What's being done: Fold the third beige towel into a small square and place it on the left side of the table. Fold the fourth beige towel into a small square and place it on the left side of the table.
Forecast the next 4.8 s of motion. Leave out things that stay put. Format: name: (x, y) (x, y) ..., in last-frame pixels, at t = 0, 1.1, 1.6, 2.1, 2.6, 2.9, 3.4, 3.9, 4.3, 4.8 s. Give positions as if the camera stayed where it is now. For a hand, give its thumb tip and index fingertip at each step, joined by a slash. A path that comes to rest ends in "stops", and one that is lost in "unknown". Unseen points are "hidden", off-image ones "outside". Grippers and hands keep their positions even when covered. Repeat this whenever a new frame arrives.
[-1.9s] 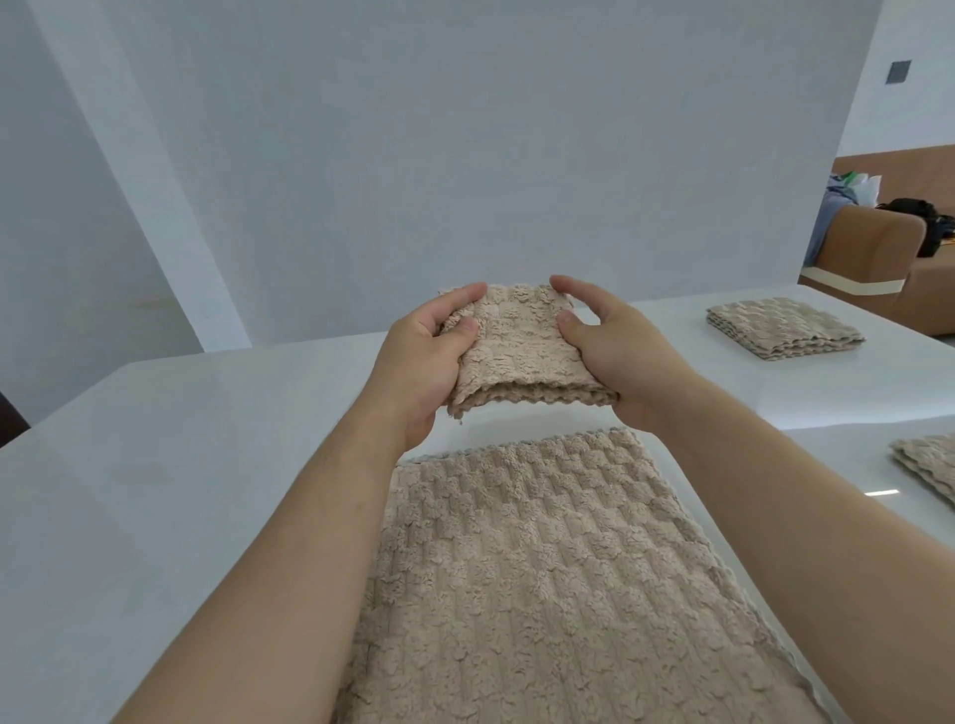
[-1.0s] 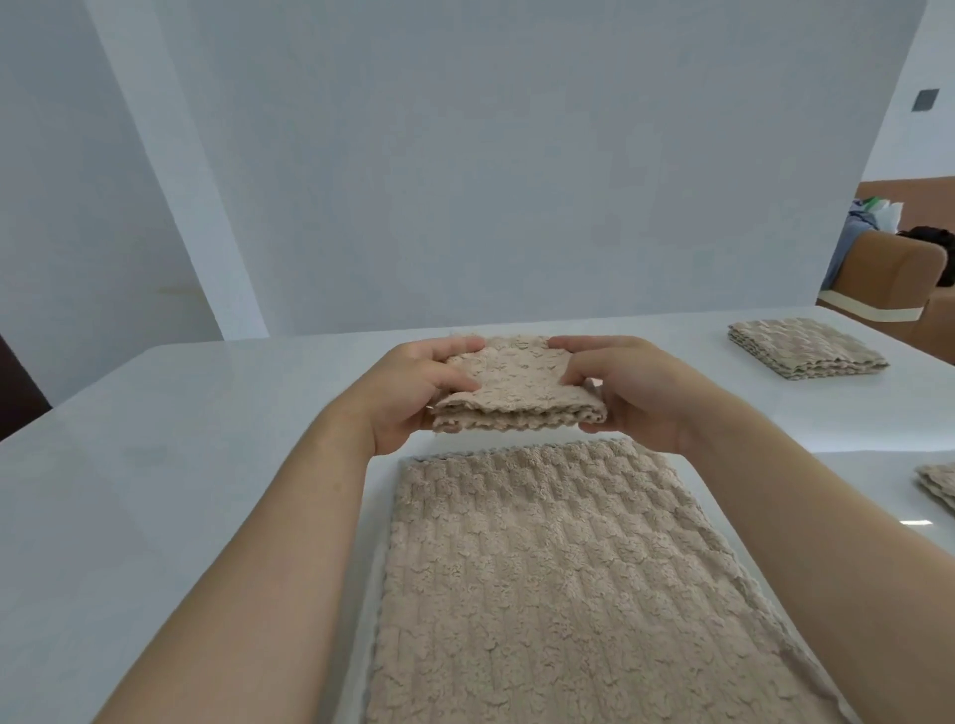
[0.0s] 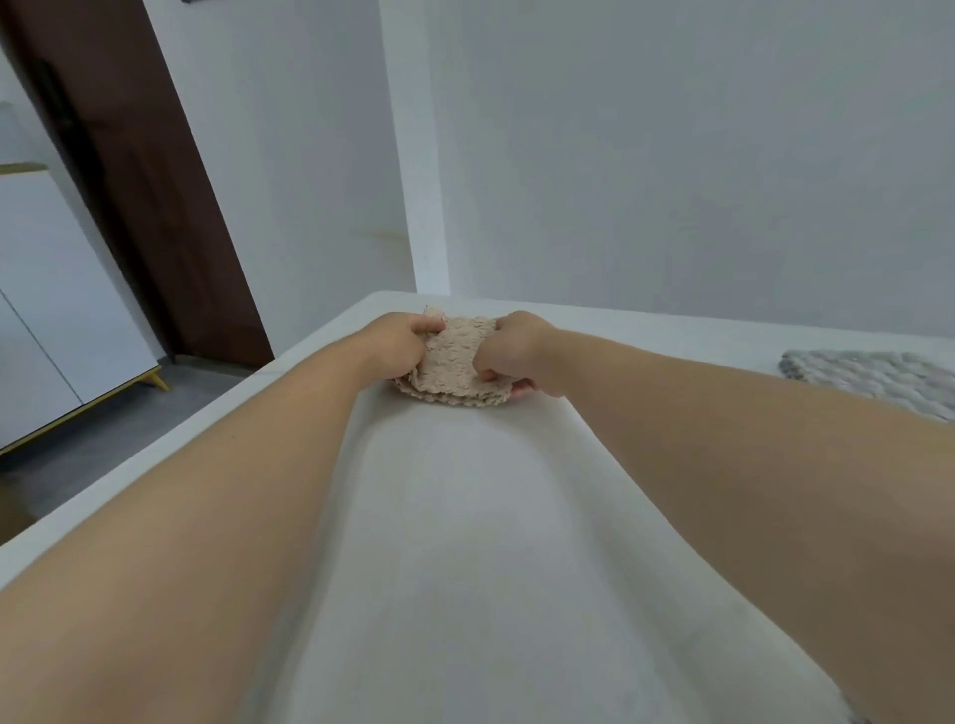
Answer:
left hand: (403, 349)/(442, 328) (583, 432)/(605, 411) outside (936, 588)/(903, 556) (946, 601)/(940, 593) outside outside outside outside unknown
right hand: (488, 374)/(482, 358) (750, 395)/(689, 368) outside outside outside outside outside outside outside outside

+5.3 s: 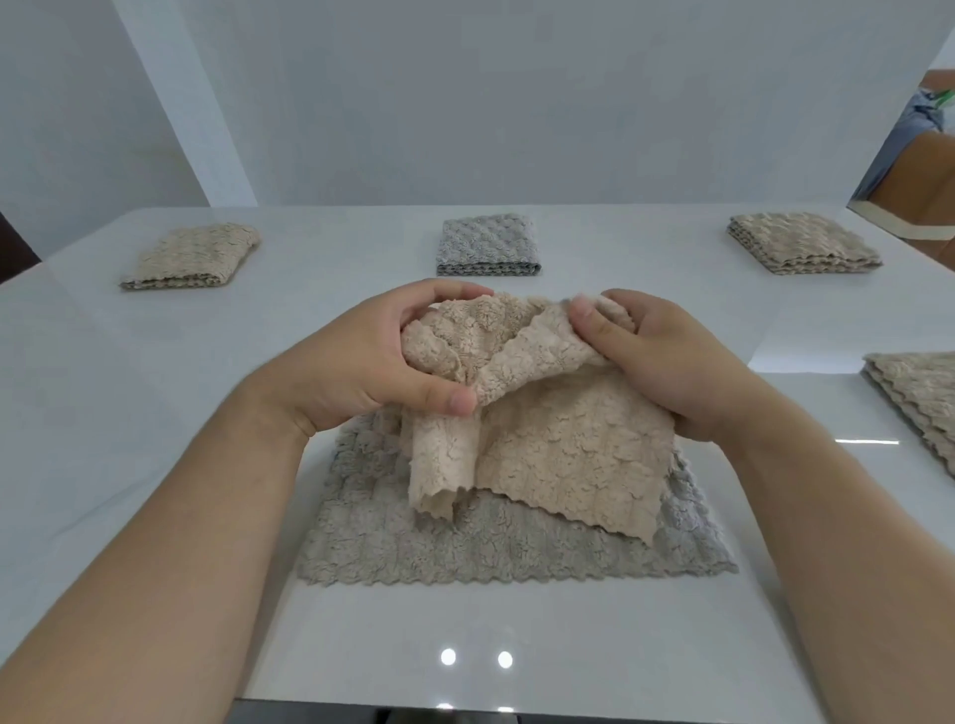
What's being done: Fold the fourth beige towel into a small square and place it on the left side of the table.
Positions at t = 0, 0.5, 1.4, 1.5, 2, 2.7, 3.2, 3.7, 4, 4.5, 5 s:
beige textured towel: (534, 403) (530, 361) (517, 347) (519, 345) (507, 343) (503, 356) (498, 357) stops
left hand: (479, 411)/(490, 301) (457, 351)/(456, 293) (401, 300)/(397, 282) (402, 295)/(399, 271) (397, 316)/(414, 280) (382, 336)/(386, 310) (397, 339)/(379, 318) (384, 348)/(390, 320) (377, 354)/(392, 326) (366, 338)/(379, 318) (491, 345)/(480, 308)
right hand: (565, 300)/(571, 339) (595, 288)/(594, 279) (632, 265)/(618, 292) (635, 265)/(615, 285) (636, 281)/(616, 290) (612, 330)/(598, 334) (632, 357)/(604, 337) (628, 363)/(605, 342) (618, 389)/(607, 359) (606, 360)/(622, 303) (502, 352)/(519, 314)

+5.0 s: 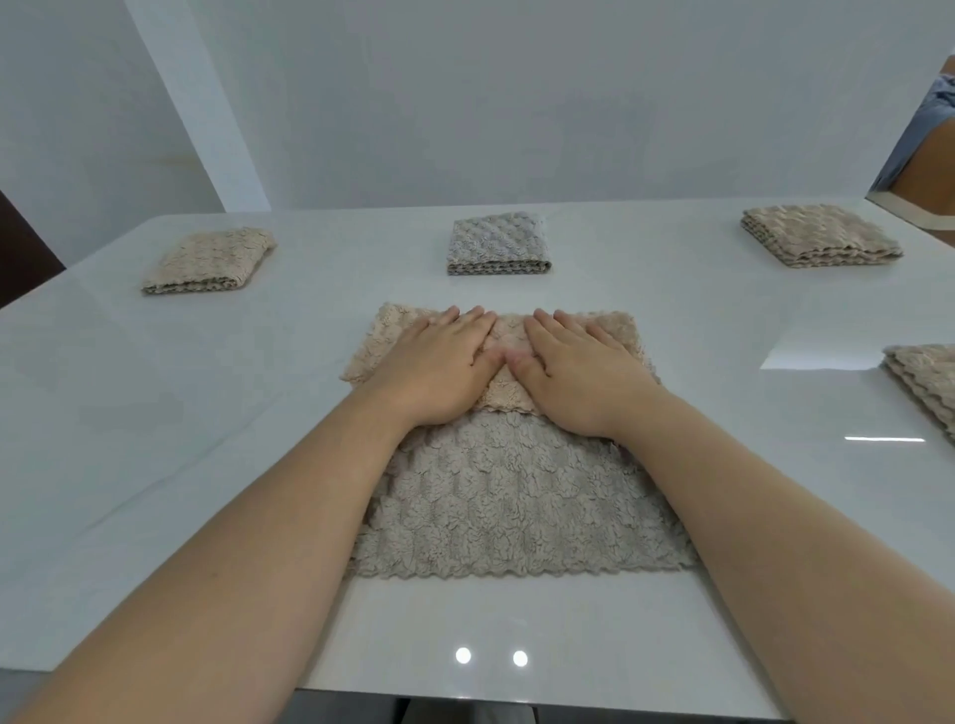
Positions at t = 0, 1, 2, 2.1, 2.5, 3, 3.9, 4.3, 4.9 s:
beige textured towel: (506, 355) (508, 362) (503, 353) (502, 351) (510, 326) (504, 286) (497, 259) (503, 257) (527, 249)
left hand: (503, 342)/(492, 306) (393, 329)/(404, 301) (393, 285)/(394, 301) (387, 278)/(388, 301) (377, 232)/(381, 252) (461, 177)/(441, 157) (509, 145)/(500, 137) (528, 213)/(511, 125) (474, 183)/(488, 183)
right hand: (514, 349)/(531, 311) (617, 333)/(621, 323) (616, 296)/(618, 293) (620, 295)/(620, 293) (639, 258)/(644, 258) (586, 210)/(556, 227) (521, 173)/(539, 192) (522, 175)/(538, 138) (515, 171)/(532, 171)

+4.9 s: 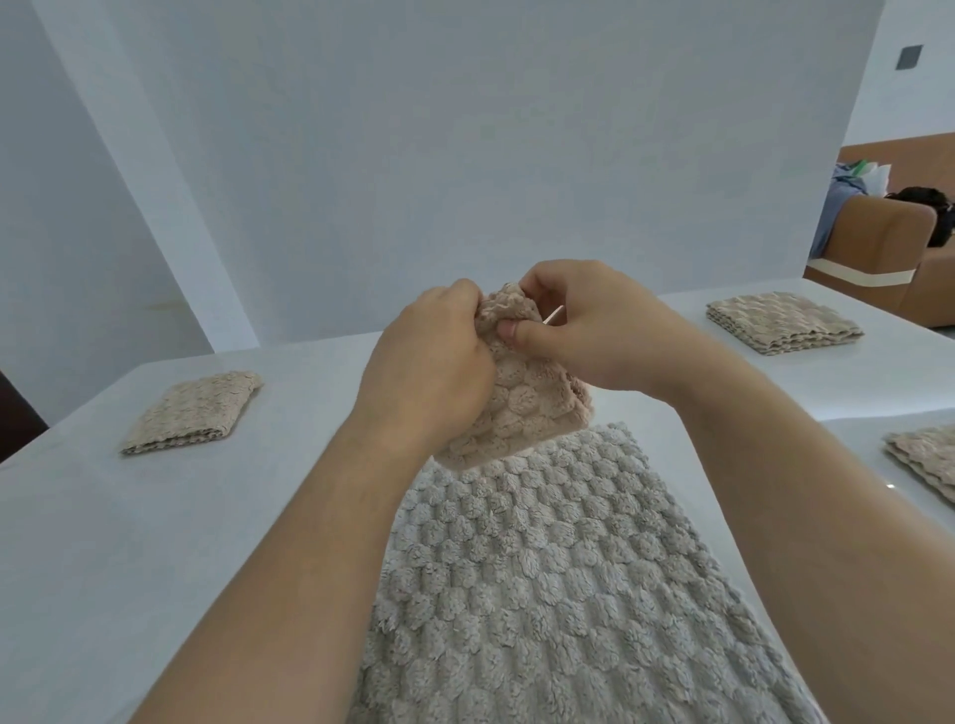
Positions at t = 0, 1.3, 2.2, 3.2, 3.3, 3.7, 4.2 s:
beige textured towel: (519, 391) (487, 355) (427, 373) (441, 328) (440, 325) (452, 330) (443, 359)
left hand: (460, 334)/(473, 333) (424, 274)/(420, 323) (366, 316)/(388, 348) (395, 354)/(426, 343) (405, 357)/(436, 340) (435, 369)/(462, 348) (406, 365)/(422, 336)
right hand: (498, 322)/(514, 320) (521, 290)/(555, 326) (451, 452)/(499, 415) (533, 322)/(497, 285) (520, 316)/(481, 288) (519, 301)/(479, 281) (509, 370)/(471, 332)

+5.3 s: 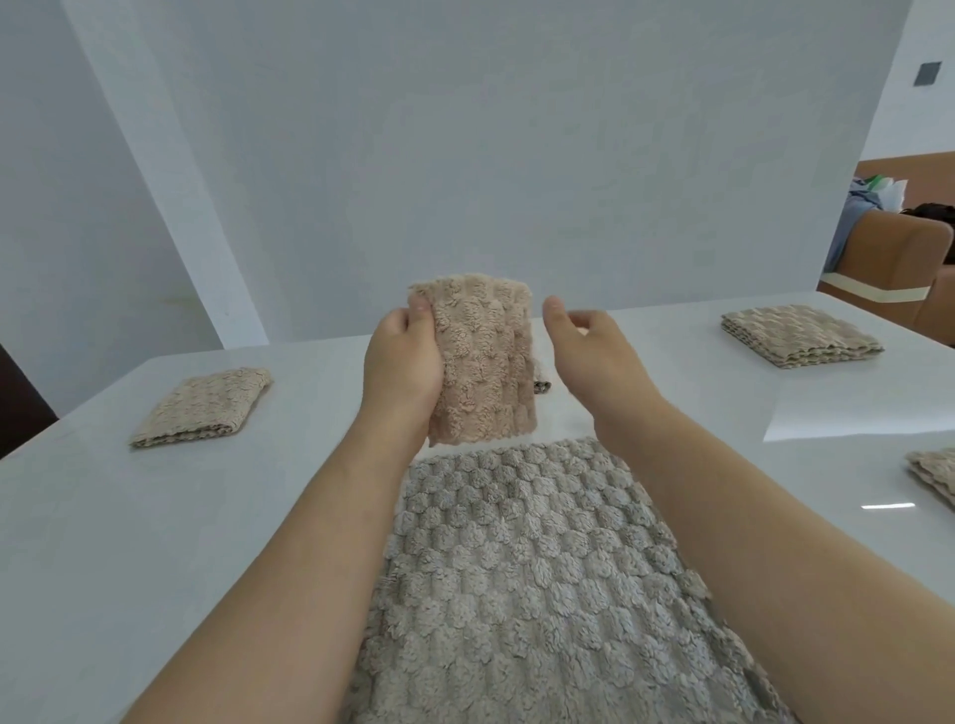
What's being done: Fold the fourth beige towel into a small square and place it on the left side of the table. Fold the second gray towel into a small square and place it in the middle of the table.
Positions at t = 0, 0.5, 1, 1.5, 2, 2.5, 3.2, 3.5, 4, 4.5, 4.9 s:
beige textured towel: (480, 358) (502, 361) (480, 384) (276, 520) outside outside (21, 650) stops
gray textured towel: (534, 567) (534, 567) (534, 567) (534, 567) (534, 567) (534, 567) (534, 567) (534, 567) (534, 567) (534, 567) (555, 600)
left hand: (412, 287)/(441, 325) (424, 298)/(433, 336) (403, 312)/(414, 358) (187, 453)/(194, 503) outside outside outside/(30, 579) (71, 546)/(94, 493) (410, 465)/(428, 444) (405, 459)/(411, 443) (417, 476)/(414, 465)
right hand: (552, 294)/(553, 328) (566, 286)/(554, 344) (541, 330)/(536, 365) (321, 457)/(345, 468) (41, 584)/(70, 615) outside/(54, 548) outside/(41, 591) (93, 557)/(167, 490) (635, 451)/(621, 462) (641, 438)/(650, 416) (625, 455)/(636, 440)

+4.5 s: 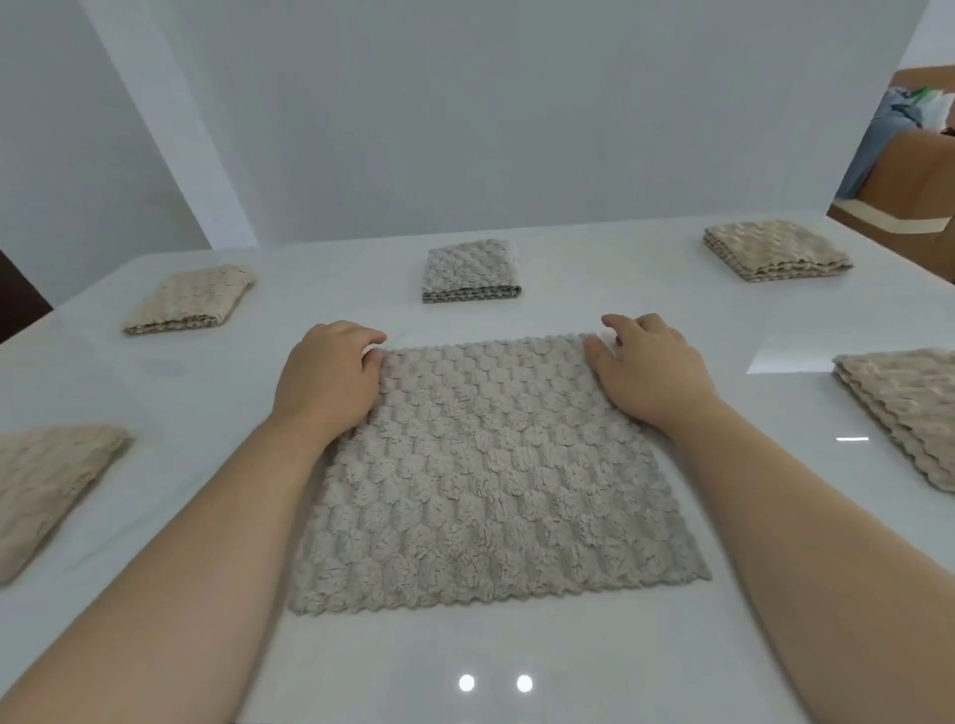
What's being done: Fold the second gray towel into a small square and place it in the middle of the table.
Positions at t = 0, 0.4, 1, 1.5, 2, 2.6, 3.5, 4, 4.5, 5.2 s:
gray textured towel: (492, 463) (491, 460) (493, 451) (490, 406) (494, 408) (497, 410) (496, 415) stops
left hand: (372, 346)/(380, 334) (383, 362)/(383, 355) (382, 337)/(382, 344) (379, 338)/(382, 318) (364, 362)/(389, 344) (375, 363)/(388, 352) (387, 403)/(399, 373) (375, 420)/(419, 390) (377, 433)/(414, 418) (369, 435)/(390, 424)
right hand: (592, 335)/(608, 318) (574, 349)/(591, 340) (595, 329)/(592, 332) (604, 336)/(596, 308) (593, 349)/(589, 346) (636, 331)/(605, 342) (614, 379)/(595, 378) (619, 395)/(588, 398) (626, 417)/(599, 423) (621, 417)/(605, 413)

